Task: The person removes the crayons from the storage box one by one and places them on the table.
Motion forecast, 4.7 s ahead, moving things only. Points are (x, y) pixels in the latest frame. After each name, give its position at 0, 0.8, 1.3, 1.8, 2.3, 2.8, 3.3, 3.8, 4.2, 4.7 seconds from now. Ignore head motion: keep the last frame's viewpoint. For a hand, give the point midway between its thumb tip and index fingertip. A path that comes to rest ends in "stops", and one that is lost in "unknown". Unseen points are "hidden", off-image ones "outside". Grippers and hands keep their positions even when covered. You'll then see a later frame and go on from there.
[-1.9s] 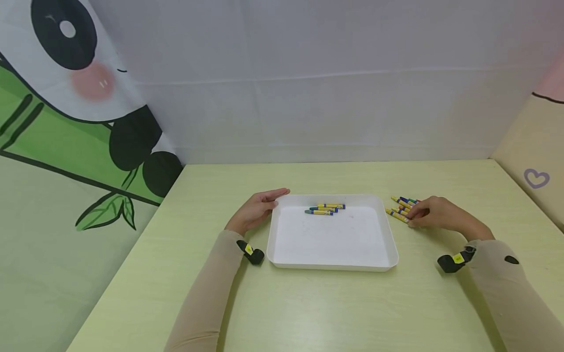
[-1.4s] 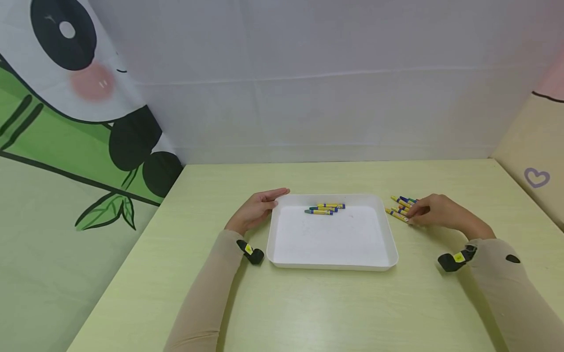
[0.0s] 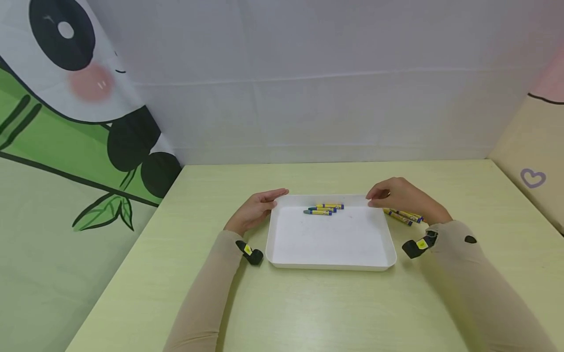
green crayon with yellow wrapper: (317, 212) (317, 212) (317, 212) (317, 215) (316, 215) (316, 216) (314, 214) (319, 209) (333, 206) (352, 203)
right hand: (360, 203) (335, 207) (324, 211) (319, 216) (318, 219) (318, 220) (317, 218) (324, 212) (339, 211) (356, 207)

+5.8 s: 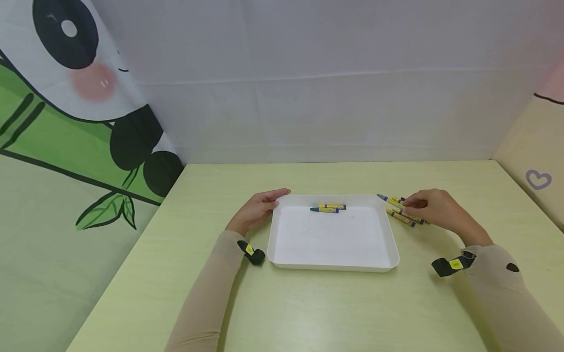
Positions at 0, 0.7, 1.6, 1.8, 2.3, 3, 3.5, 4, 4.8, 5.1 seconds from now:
green crayon with yellow wrapper: (392, 201) (400, 216) (403, 223) stops
right hand: (393, 208) (401, 222) (403, 229) (403, 229) (400, 222) (382, 206) (362, 202) (342, 205) (329, 208) (328, 209)

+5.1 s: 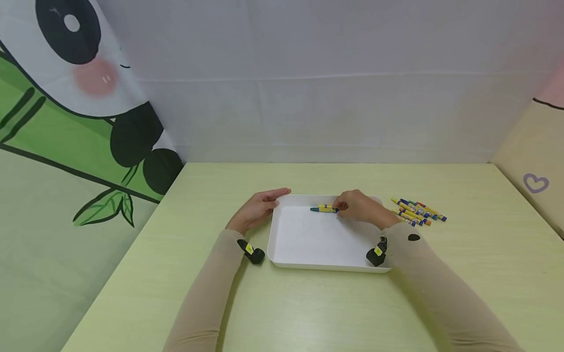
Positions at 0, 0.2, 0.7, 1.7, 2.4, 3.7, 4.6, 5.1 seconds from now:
dark teal crayon with yellow wrapper: (324, 210) (324, 210) (325, 212) (323, 216) (338, 210) (397, 207) (427, 208) (435, 214)
right hand: (328, 212) (327, 212) (326, 216) (326, 220) (343, 214) (398, 212) (428, 215) (437, 220)

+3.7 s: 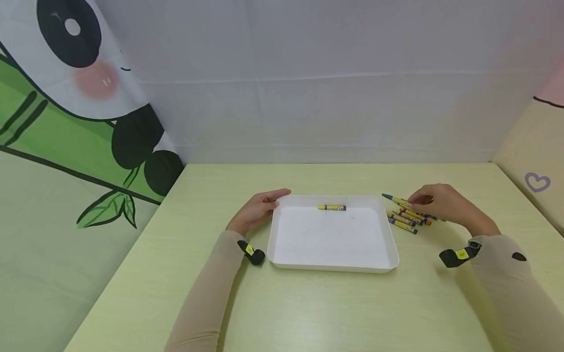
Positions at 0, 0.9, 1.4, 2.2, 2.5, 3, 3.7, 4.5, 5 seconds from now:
dark teal crayon with yellow wrapper: (397, 200) (427, 201) (435, 207) (437, 210) stops
right hand: (399, 206) (429, 209) (437, 213) (439, 217) (438, 216) (431, 207) (404, 193) (369, 191) (352, 195)

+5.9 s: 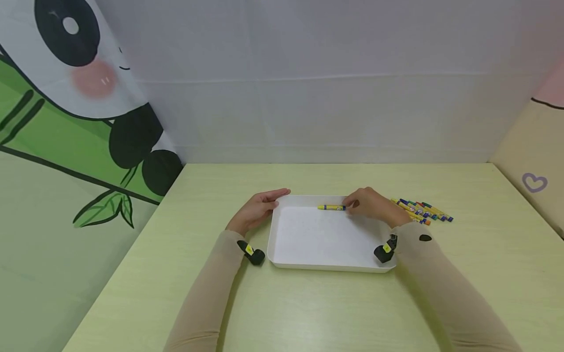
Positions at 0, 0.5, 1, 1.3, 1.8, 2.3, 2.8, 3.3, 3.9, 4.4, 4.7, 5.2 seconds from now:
yellow crayon with yellow wrapper: (331, 207) (331, 208) (331, 209) (331, 210) (331, 213) (332, 211) (341, 205) (357, 208) (383, 212) (398, 217) (401, 218) (404, 224)
right hand: (337, 208) (335, 210) (333, 215) (333, 215) (334, 215) (337, 212) (348, 207) (363, 212) (388, 217) (400, 222) (404, 224) (408, 230)

